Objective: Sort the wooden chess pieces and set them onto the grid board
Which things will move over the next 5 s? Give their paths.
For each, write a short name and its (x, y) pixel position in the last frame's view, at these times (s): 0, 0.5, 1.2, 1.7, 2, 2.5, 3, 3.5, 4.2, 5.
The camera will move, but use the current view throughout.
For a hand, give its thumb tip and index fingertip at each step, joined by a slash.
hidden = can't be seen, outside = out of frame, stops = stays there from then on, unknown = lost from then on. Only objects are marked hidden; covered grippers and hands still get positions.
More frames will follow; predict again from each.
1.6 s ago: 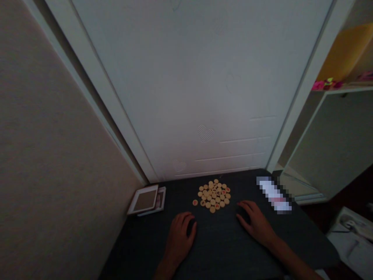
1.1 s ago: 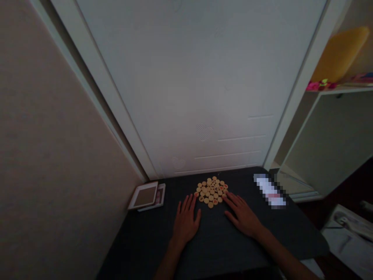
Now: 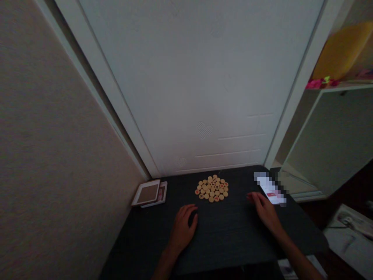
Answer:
round wooden chess piece with dark character: hidden hidden hidden hidden hidden hidden (208, 182) (228, 178) (231, 178) (236, 175)
left hand: (195, 216)/(198, 209) (193, 209)/(196, 206) (202, 189)/(204, 185) (204, 187)/(205, 184) (194, 184)/(194, 182) (194, 189)/(195, 186) (193, 191)/(196, 188) (216, 203)/(216, 188) (223, 201)/(220, 183) (228, 190)/(223, 176)
right hand: (253, 195)/(247, 195) (214, 241)/(208, 224) (229, 189)/(227, 180) (225, 193)/(221, 190) (226, 194)/(222, 191) (222, 187)/(219, 185) (208, 184)/(206, 184) (229, 181)/(228, 176) (232, 179)/(231, 176) (236, 175)/(235, 174)

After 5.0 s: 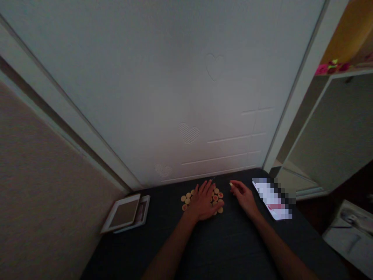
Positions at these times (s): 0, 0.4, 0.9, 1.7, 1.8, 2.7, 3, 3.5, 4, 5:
pile of round wooden chess pieces: (203, 198) (202, 199) (206, 205) (193, 194) stops
round wooden chess piece with dark character: (231, 184) (232, 185) (231, 185) (220, 184) (219, 183) (220, 183) (219, 183) (211, 194) (206, 203) (200, 207)
left hand: (222, 205)/(217, 186) (225, 211)/(220, 190) (202, 201)/(200, 188) (176, 185)/(183, 188) (173, 184)/(178, 191) (177, 183)/(175, 197) (174, 183)/(173, 197) (186, 192)/(180, 205) (202, 205)/(203, 209) (203, 206)/(202, 216)
right hand: (232, 186)/(230, 182) (233, 185)/(231, 181) (233, 186)/(231, 182) (223, 181)/(220, 181) (223, 181)/(220, 181) (220, 185)/(220, 181) (219, 185)/(219, 183) (212, 196)/(211, 195) (208, 204)/(209, 206) (204, 215)/(207, 215)

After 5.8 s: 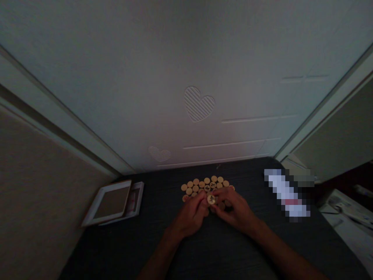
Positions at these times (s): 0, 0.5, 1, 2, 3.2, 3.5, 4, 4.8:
round wooden chess piece with dark character: (211, 200) (235, 176) stops
round wooden chess piece with red character: hidden hidden hidden hidden (212, 233) (209, 231) (206, 226) (213, 232)
left hand: (206, 200)/(207, 209) (182, 183)/(184, 191) (178, 182)/(180, 189) (177, 183)/(181, 190) (211, 238)/(210, 230) (210, 236)/(210, 237) (206, 228)/(212, 229) (214, 238)/(218, 226)
right hand: (215, 207)/(218, 205) (237, 180)/(236, 174) (237, 180)/(236, 175) (241, 210)/(231, 198) (216, 245)/(213, 232) (215, 241)/(213, 231) (218, 235)/(217, 225) (217, 238)/(214, 228)

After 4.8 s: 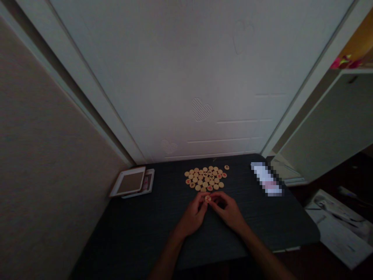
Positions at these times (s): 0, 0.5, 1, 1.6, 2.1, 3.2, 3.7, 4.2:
pile of round wooden chess pieces: (206, 179) (206, 179) (206, 179) (206, 179) (206, 179) (207, 179) (204, 178) (198, 182)
round wooden chess piece with red character: (207, 199) (208, 199) (228, 176) (232, 166) stops
left hand: (208, 201)/(212, 197) (209, 202)/(211, 196) (210, 205)/(210, 195) (210, 206)/(211, 197) (201, 197)/(201, 194) (210, 190)/(205, 171) (205, 187)/(206, 172) (200, 185)/(199, 173)
right hand: (210, 203)/(209, 198) (211, 202)/(210, 198) (229, 176)/(230, 174) (233, 164)/(235, 166) (236, 166)/(236, 166) (219, 187)/(217, 175) (209, 188)/(207, 172) (202, 187)/(200, 172)

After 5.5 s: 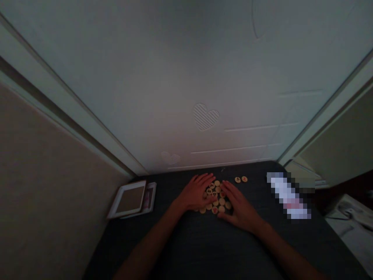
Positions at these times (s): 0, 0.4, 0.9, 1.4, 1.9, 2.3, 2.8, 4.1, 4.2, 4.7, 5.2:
round wooden chess piece with dark character: hidden hidden hidden hidden (208, 188) (218, 181) (231, 178) (234, 180) stops
left hand: (216, 200)/(217, 179) (214, 204)/(215, 185) (207, 197)/(210, 183) (209, 190)/(209, 186) (209, 192)/(210, 186) (221, 182)/(220, 178) (232, 179)/(232, 178) (235, 182)/(236, 178) (236, 183)/(237, 178) (211, 181)/(212, 177) (204, 192)/(203, 183)
right hand: (220, 213)/(220, 187) (215, 215)/(217, 185) (213, 212)/(215, 185) (227, 193)/(222, 187) (230, 190)/(225, 187) (244, 183)/(238, 180) (246, 180)/(242, 176) (243, 182)/(239, 176) (242, 182)/(239, 176) (244, 181)/(242, 174) (227, 200)/(227, 184)

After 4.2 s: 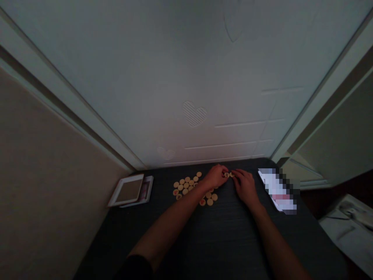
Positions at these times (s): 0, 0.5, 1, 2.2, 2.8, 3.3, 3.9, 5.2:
pile of round wooden chess pieces: (195, 190) (195, 190) (197, 193) (186, 192) (191, 189) stops
round wooden chess piece with red character: hidden hidden hidden hidden (171, 195) (169, 198) (173, 206) (221, 174)
left hand: (228, 178)/(229, 174) (203, 176)/(205, 173) (195, 186)/(196, 177) (183, 209)/(181, 185) (169, 203)/(173, 196) (171, 201)/(171, 196) (174, 209)/(175, 207) (222, 175)/(223, 174)
right hand: (234, 177)/(232, 172) (235, 176)/(234, 170) (216, 193)/(217, 179) (192, 210)/(190, 182) (213, 193)/(210, 185) (216, 190)/(212, 184) (220, 186)/(216, 184) (244, 172)/(242, 170)

